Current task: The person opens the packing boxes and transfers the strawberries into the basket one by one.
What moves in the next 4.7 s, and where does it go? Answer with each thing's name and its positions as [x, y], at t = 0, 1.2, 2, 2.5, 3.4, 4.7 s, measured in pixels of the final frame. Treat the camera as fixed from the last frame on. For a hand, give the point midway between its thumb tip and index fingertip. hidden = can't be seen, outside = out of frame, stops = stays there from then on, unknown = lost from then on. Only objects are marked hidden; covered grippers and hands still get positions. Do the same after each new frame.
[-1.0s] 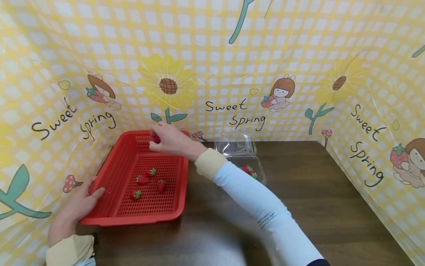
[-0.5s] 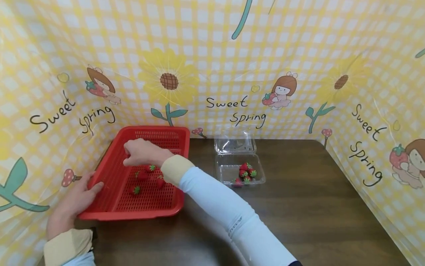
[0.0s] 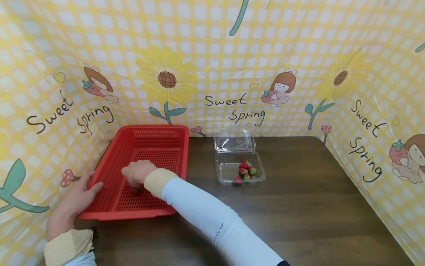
red strawberry with green top: [245, 165] [245, 165] [245, 165] [240, 159] [232, 150] hidden
right hand: [127, 181] [156, 141] [226, 154] [237, 163] [225, 152] [160, 157]

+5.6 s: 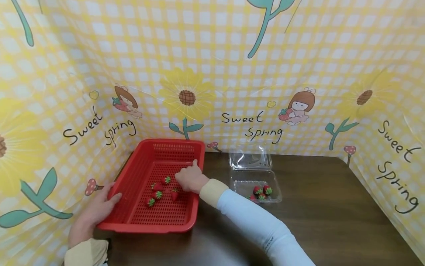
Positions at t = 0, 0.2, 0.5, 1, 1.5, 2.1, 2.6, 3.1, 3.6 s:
red strawberry with green top: [258, 191] [258, 191] [258, 191] [258, 191] [258, 191] [255, 183] [253, 177] [238, 159] [212, 151]
right hand: [178, 182] [175, 178] [180, 162] [212, 154] [238, 172] [248, 190] [245, 180] [227, 161] [200, 154]

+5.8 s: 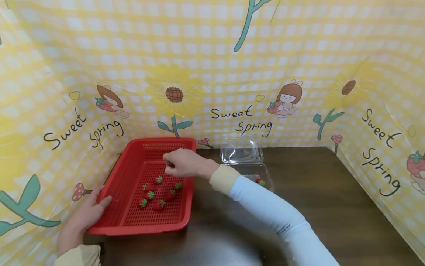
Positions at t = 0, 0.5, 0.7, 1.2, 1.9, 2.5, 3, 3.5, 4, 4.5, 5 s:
red strawberry with green top: [260, 182] [260, 182] [260, 182] [260, 182] [248, 170] [238, 161] [217, 161] [189, 165] [169, 184] [171, 191] [173, 197]
right hand: [166, 166] [204, 156] [217, 158] [244, 171] [247, 182] [231, 166] [208, 163] [179, 167] [163, 189] [160, 207] [154, 198]

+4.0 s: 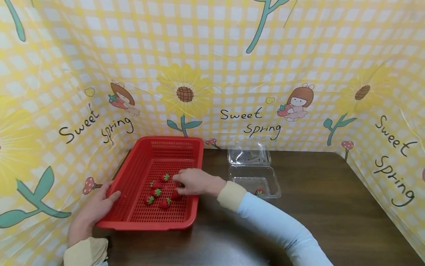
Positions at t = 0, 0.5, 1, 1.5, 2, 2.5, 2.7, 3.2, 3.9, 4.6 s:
red strawberry with green top: [177, 183] [179, 189] [181, 196] [182, 202] stops
red strawberry with green top: [251, 195] [251, 195] [251, 195] [251, 195] [251, 195] [251, 195] [251, 195] [251, 195] [237, 155] [200, 154]
right hand: [171, 187] [167, 205] [162, 195] [177, 168] [209, 157] [238, 167] [247, 177] [251, 191] [227, 157] [191, 155]

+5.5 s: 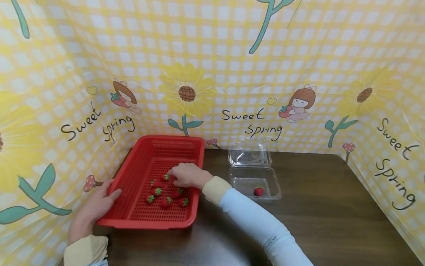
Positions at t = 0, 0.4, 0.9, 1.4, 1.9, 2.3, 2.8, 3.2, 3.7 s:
red strawberry with green top: [174, 177] [174, 183] [174, 189] stops
red strawberry with green top: [258, 191] [258, 191] [258, 191] [258, 191] [258, 191] [258, 191] [250, 172] [239, 158] [211, 155]
right hand: [165, 180] [166, 188] [165, 169] [197, 156] [238, 166] [249, 187] [242, 176] [230, 159] [201, 157]

